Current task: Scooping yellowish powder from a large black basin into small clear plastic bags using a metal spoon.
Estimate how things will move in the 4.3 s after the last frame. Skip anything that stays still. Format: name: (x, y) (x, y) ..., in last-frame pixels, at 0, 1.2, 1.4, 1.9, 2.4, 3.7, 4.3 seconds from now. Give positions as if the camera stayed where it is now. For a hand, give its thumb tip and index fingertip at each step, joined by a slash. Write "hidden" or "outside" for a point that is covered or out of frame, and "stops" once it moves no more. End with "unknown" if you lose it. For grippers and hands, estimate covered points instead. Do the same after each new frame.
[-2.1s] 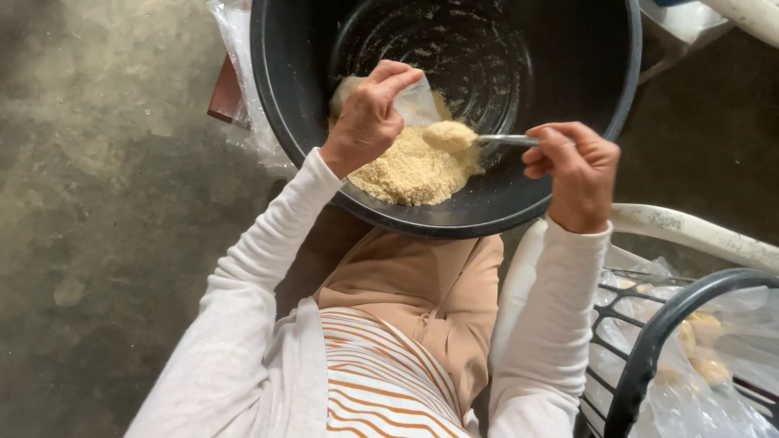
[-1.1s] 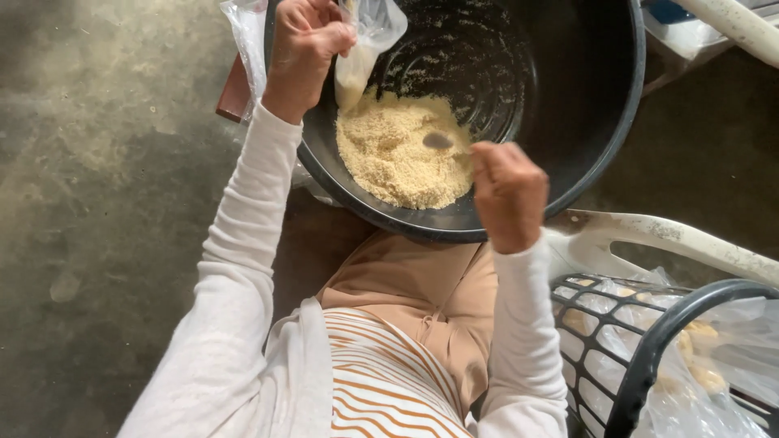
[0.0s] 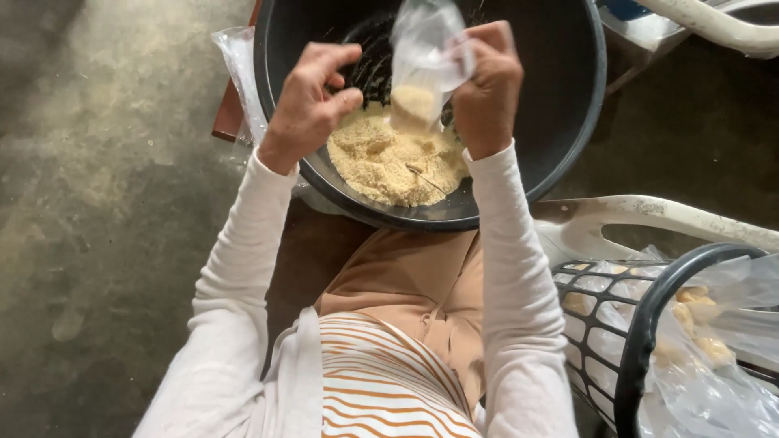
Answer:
small clear plastic bag: (422, 71) (401, 101) (402, 101) (372, 116) (333, 105) (325, 112) (372, 125)
left hand: (357, 92)/(358, 46) (392, 69)/(407, 75) (391, 73)/(407, 78) (353, 92)/(368, 92) (309, 93)/(325, 86) (302, 88)/(314, 88) (357, 95)/(372, 99)
right hand: (433, 55)/(439, 66) (465, 144)/(471, 119) (422, 156)/(436, 127) (411, 153)/(429, 126) (390, 153)/(421, 118) (366, 164)/(423, 112) (391, 169)/(421, 134)

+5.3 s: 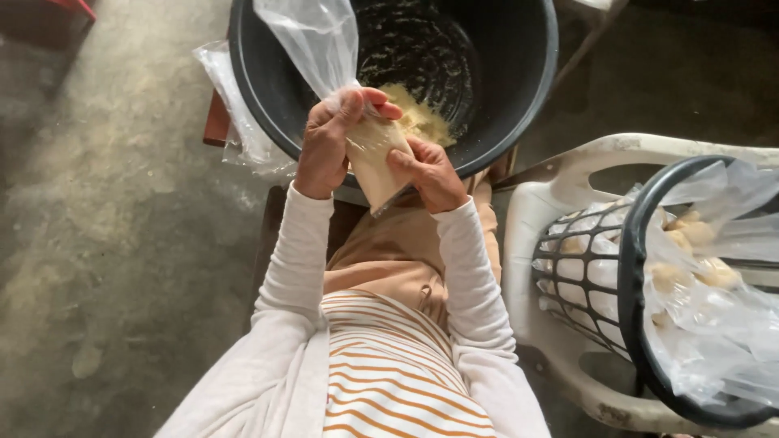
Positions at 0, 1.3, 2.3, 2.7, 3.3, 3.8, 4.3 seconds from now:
small clear plastic bag: (359, 122) (376, 130) (383, 148) (389, 147) (483, 187) outside (707, 222)
left hand: (353, 90)/(378, 94) (378, 113)/(391, 114) (382, 120)/(395, 119) (392, 128)/(413, 128) (399, 177)/(407, 141) (361, 207)/(374, 185) (456, 244)/(475, 247)
right hand: (389, 155)/(385, 143) (390, 178)/(386, 163) (390, 200)/(385, 162) (387, 197)/(387, 159) (453, 206)/(456, 188) outside (714, 206)/(716, 235)

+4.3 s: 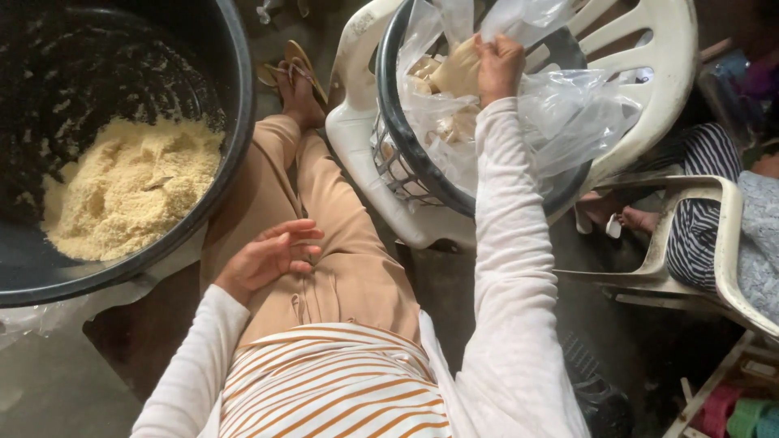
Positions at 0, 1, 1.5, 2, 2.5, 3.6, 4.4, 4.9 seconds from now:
small clear plastic bag: (480, 55) (463, 66) (449, 66) (452, 65) (429, 64) hidden hidden hidden
left hand: (287, 241)/(311, 227) (296, 239)/(314, 223) (297, 240)/(314, 224) (300, 239)/(317, 223) (301, 240)/(318, 225) (68, 289)/(45, 285) (33, 263)/(34, 262) (5, 271)/outside
right hand: (476, 37)/(492, 62) (460, 59)/(481, 76) (440, 78)/(449, 89) (442, 67)/(451, 81) (424, 102)/(426, 83) unknown

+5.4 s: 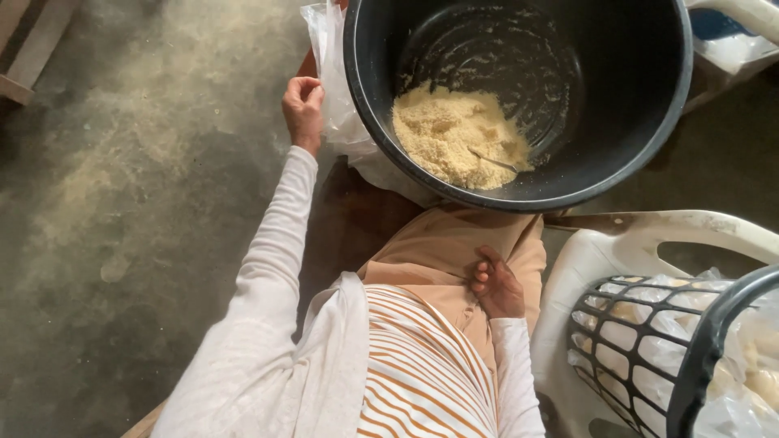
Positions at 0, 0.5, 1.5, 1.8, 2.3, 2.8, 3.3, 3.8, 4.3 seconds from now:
small clear plastic bag: (331, 79) (315, 125) (421, 149) (426, 147) (419, 140) (445, 194) (458, 193) stops
left hand: (318, 92)/(319, 86) (292, 129)/(291, 125) (300, 113)/(341, 112) (343, 127)/(340, 110) (343, 107)/(334, 109) (450, 181)/(450, 162) (463, 199)/(453, 154) (446, 193)/(439, 184) (446, 186)/(441, 185)
right hand: (501, 266)/(483, 248) (502, 269)/(486, 245) (519, 167)/(520, 160) (520, 166)/(523, 164) (516, 169)/(517, 166) (483, 172)/(491, 166) (468, 186)/(473, 175) (502, 175)/(481, 179) (478, 190)/(473, 186)

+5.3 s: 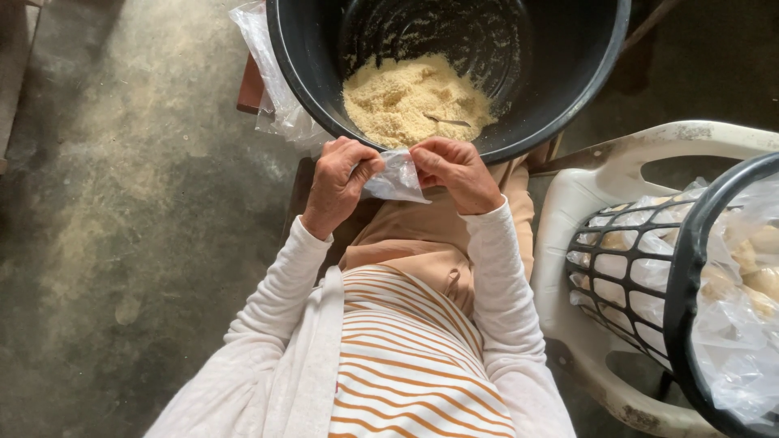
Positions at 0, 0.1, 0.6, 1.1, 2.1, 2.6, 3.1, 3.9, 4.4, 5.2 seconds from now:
metal spoon: (447, 120) (447, 120) (447, 120) (447, 120) (447, 120) (444, 115) (451, 117) (490, 94) (462, 81) (453, 125)
small clear plastic bag: (394, 178) (395, 179) (391, 178) (380, 173) outside (306, 38) (324, 60) (345, 80) (386, 81) (373, 56)
left hand: (386, 159)/(381, 164) (387, 160)/(382, 165) (406, 172)/(386, 140) (372, 168)/(370, 153) (281, 2)/outside (370, 69)/(392, 49) (371, 85)/(389, 70) (417, 107)/(433, 81) (426, 84)/(440, 48) (350, 58)/(364, 23)
right hand: (416, 150)/(410, 156) (411, 157)/(407, 156) (394, 159)/(398, 151) (391, 157)/(397, 149) (478, 130)/(482, 119) (443, 119)/(444, 111) (451, 108)/(447, 109) (518, 87)/(512, 90) (459, 89)/(457, 80) (467, 109)/(460, 111)

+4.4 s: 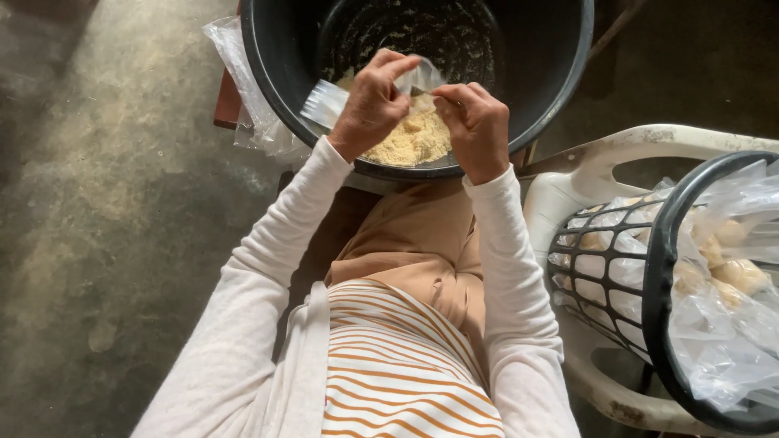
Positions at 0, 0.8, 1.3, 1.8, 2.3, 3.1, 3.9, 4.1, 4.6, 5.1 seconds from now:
metal spoon: (438, 94) (435, 135) (436, 106) (389, 133) (459, 119) (470, 96) (424, 62) (422, 106) (417, 108) (430, 113)
small clear plastic bag: (365, 92) (351, 67) (343, 89) (341, 90) (368, 90) (382, 99) (352, 76) (337, 86) stops
left hand: (405, 94)/(417, 59) (328, 70)/(340, 35) (333, 101)/(332, 69) (333, 102)/(329, 69) (352, 100)/(358, 68) (377, 105)/(390, 76) (337, 81)/(338, 43) (325, 98)/(319, 62) (322, 103)/(319, 69) (324, 103)/(323, 70)
right hand: (437, 100)/(435, 91) (448, 117)/(441, 119) (442, 101)/(440, 101) (402, 125)/(397, 125) (470, 103)/(463, 106) (501, 84)/(494, 85) (456, 74)/(453, 64) (441, 99)/(434, 98) (428, 107)/(422, 104) (446, 101)/(442, 105)

